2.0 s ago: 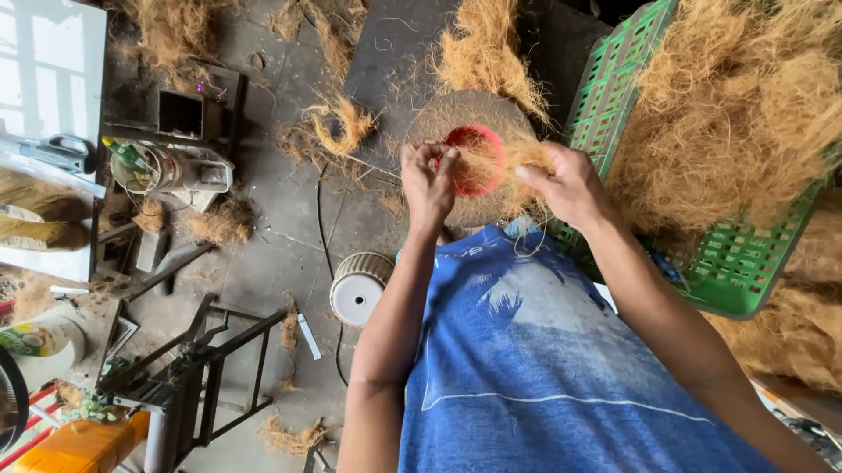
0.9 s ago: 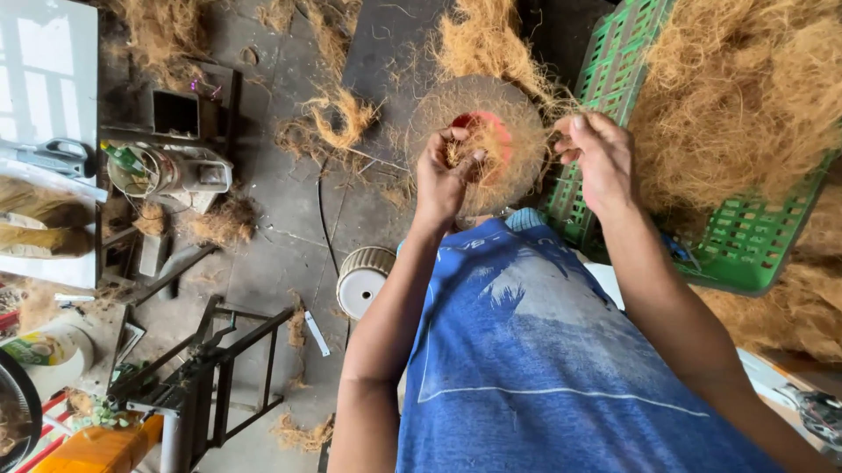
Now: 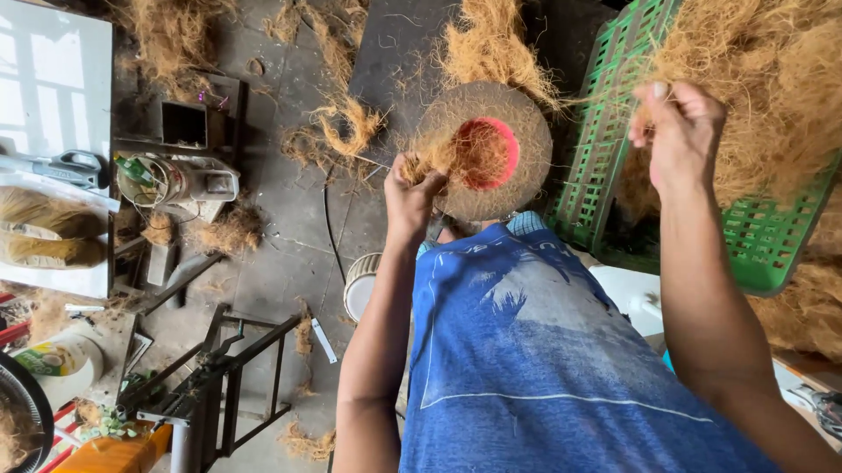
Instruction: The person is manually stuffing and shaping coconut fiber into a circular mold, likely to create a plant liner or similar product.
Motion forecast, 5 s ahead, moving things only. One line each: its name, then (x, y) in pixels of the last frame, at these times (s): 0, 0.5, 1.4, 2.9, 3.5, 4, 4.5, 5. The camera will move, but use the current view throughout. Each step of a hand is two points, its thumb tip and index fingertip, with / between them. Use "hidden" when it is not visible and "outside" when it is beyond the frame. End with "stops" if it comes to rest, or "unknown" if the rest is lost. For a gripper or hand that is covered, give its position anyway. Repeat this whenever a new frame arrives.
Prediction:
tuft of coconut fiber: (437, 158) (502, 155) (497, 162) (499, 141) (461, 162) (478, 154) (485, 155) (485, 155)
bunch of coconut fiber: hidden hidden hidden hidden hidden hidden (533, 53) (731, 119)
left hand: (445, 172)/(430, 161) (440, 149)/(447, 167) (477, 147)/(469, 152) (476, 131)/(480, 139) (482, 170)/(479, 159) (502, 151)/(501, 126) (497, 57)/(513, 17) (462, 49)/(452, 36)
right hand: (653, 84)/(641, 97) (543, 149)/(543, 149) (521, 166)/(523, 163) (581, 103)/(576, 98) (548, 152)/(546, 140) (521, 66)/(543, 31) (547, 52)/(539, 46) (681, 114)/(673, 85)

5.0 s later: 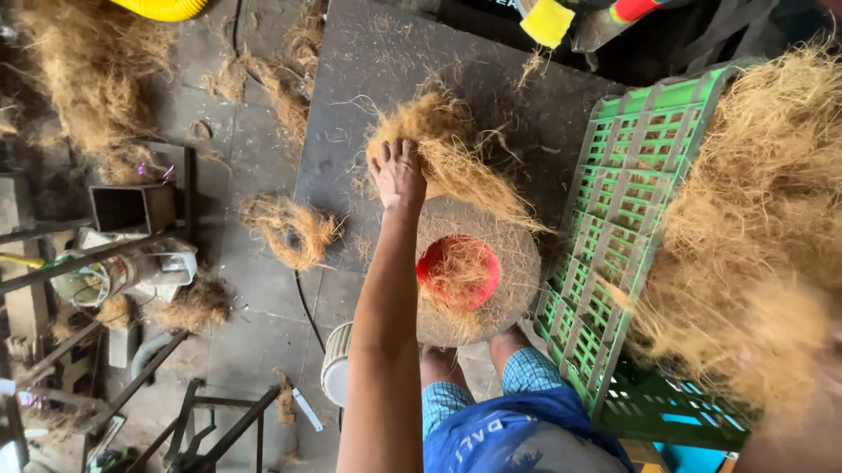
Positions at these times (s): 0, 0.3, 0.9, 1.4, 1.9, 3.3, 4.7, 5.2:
bunch of coconut fiber: (770, 344) (566, 340) (500, 371) (488, 409) (530, 412) (509, 431) (539, 392) (598, 360)
left hand: (422, 159)/(409, 142) (453, 248)/(428, 212) (434, 377)/(438, 381) (440, 406)/(420, 388) (406, 440)/(397, 434) (507, 454)/(515, 469) (479, 430)/(467, 426) (414, 442)/(407, 433)
right hand: (700, 309)/(687, 270) (586, 347)/(568, 325) (556, 334)/(554, 321) (594, 375)/(581, 372) (633, 389)/(614, 376) (521, 429)/(524, 391) (583, 339)/(579, 352) (690, 268)/(681, 292)

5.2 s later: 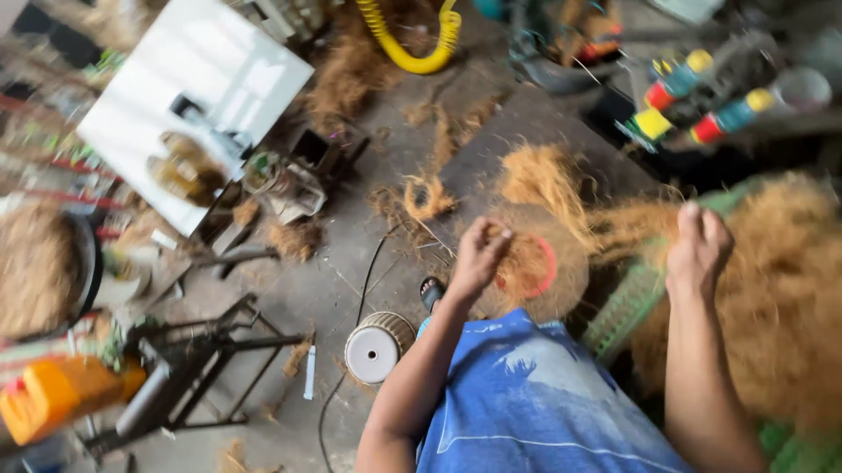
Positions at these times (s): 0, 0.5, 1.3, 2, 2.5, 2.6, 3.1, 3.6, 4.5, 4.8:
bunch of coconut fiber: (629, 229) (582, 232) (536, 246) (549, 257) (551, 293) (576, 289) (547, 258) (543, 218) (545, 238) (564, 234)
left hand: (509, 233)/(506, 229) (524, 253)/(503, 203) (541, 278)/(531, 224) (539, 242)/(530, 222) (440, 211)/(443, 203) (408, 207)/(411, 200) (553, 276)/(535, 238) (485, 227)/(483, 223) (523, 268)/(522, 218) (502, 246)/(491, 216)
right hand: (695, 210)/(686, 227) (665, 217)/(658, 227) (536, 249)/(538, 245) (568, 234)/(564, 236) (557, 291)/(553, 290) (579, 275)/(570, 272) (557, 248)/(553, 245) (602, 226)/(594, 232) (562, 244)/(570, 200) (592, 225)/(604, 221)

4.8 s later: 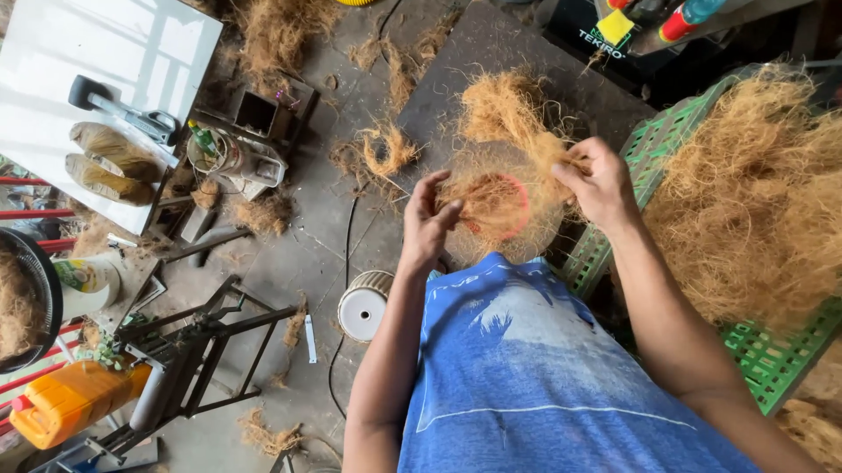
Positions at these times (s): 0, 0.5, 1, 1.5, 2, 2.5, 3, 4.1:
bunch of coconut fiber: (526, 177) (517, 184) (514, 203) (497, 199) (509, 202) (498, 198) (499, 188) (487, 197)
left hand: (461, 202)/(445, 170) (462, 192)/(464, 197) (504, 202)/(487, 170) (502, 204)/(483, 181) (529, 222)/(508, 175) (500, 212)/(488, 187) (501, 203)/(500, 159) (496, 190)/(495, 189)
right hand: (555, 162)/(568, 155) (573, 149)/(567, 157) (534, 167)/(528, 166) (503, 212)/(497, 184) (512, 184)/(510, 183) (514, 210)/(509, 199) (501, 210)/(507, 206) (495, 221)/(500, 201)

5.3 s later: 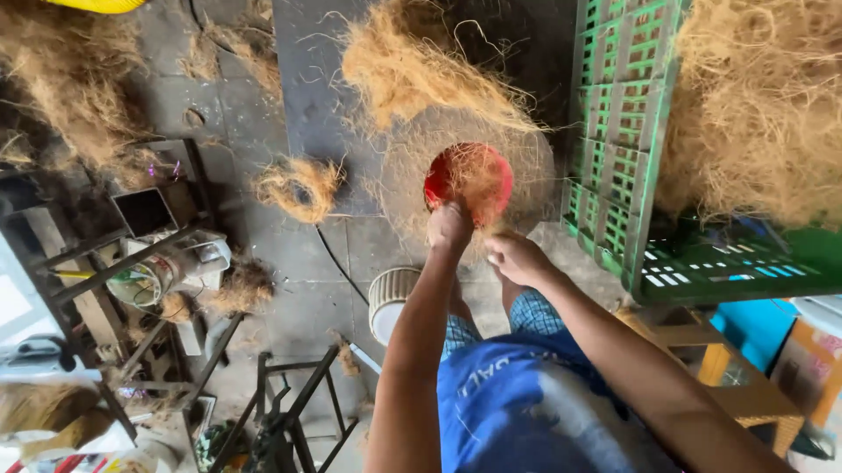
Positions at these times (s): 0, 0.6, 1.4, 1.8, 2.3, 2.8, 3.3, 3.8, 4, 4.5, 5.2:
bunch of coconut fiber: hidden hidden (488, 59) (641, 169) (503, 235) (494, 238) (521, 281) (558, 310) (560, 289) (542, 324) (552, 311)
left hand: (473, 211)/(463, 218) (471, 206)/(470, 171) (450, 34)/(439, 26) (383, 71)/(372, 37) (519, 248)/(521, 249) (505, 288)/(493, 270) (536, 303)/(520, 297) (576, 331)/(552, 303) (553, 315)/(543, 315) (558, 344)/(532, 326) (566, 366)/(517, 326)
right hand: (485, 256)/(483, 249) (472, 117)/(483, 83) (529, 79)/(514, 82) (680, 199)/(670, 158) (522, 261)/(515, 243) (530, 280)/(527, 248) (562, 325)/(550, 299) (571, 333)/(571, 329) (592, 275)/(596, 282) (557, 324)/(546, 306) (608, 271)/(611, 253)

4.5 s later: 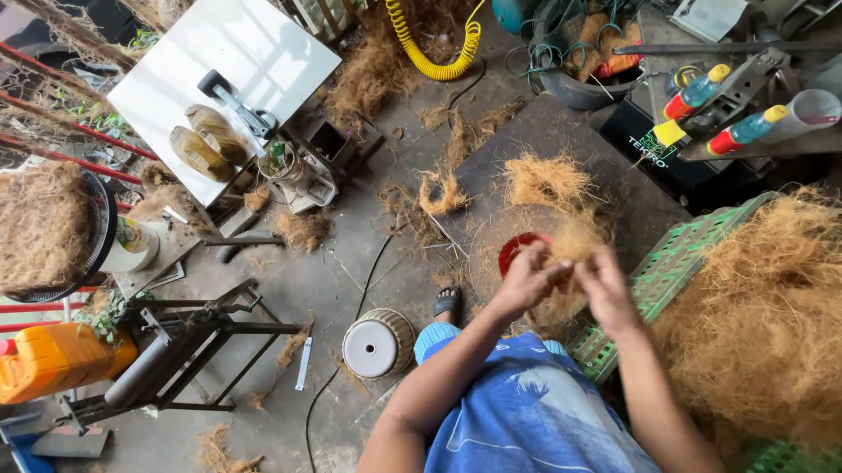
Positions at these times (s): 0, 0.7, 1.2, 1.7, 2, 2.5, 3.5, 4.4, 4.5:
bunch of coconut fiber: (570, 256) (580, 252) (576, 246) (604, 251) (571, 233) (583, 239) (583, 231) (610, 225) (600, 221)
left hand: (572, 267)/(563, 257) (568, 279)/(559, 248) (540, 255)/(530, 235) (535, 269)/(531, 239) (571, 260)/(563, 231) (569, 250)/(567, 256) (557, 235)/(530, 205) (556, 215)/(554, 185) (591, 261)/(597, 200)
right hand: (577, 259)/(577, 252) (619, 246)/(622, 248) (644, 245)/(639, 243) (692, 225)/(692, 230) (575, 268)/(575, 254) (620, 245)/(608, 245) (624, 227)/(624, 225) (638, 238)/(641, 229) (617, 217)/(611, 214)

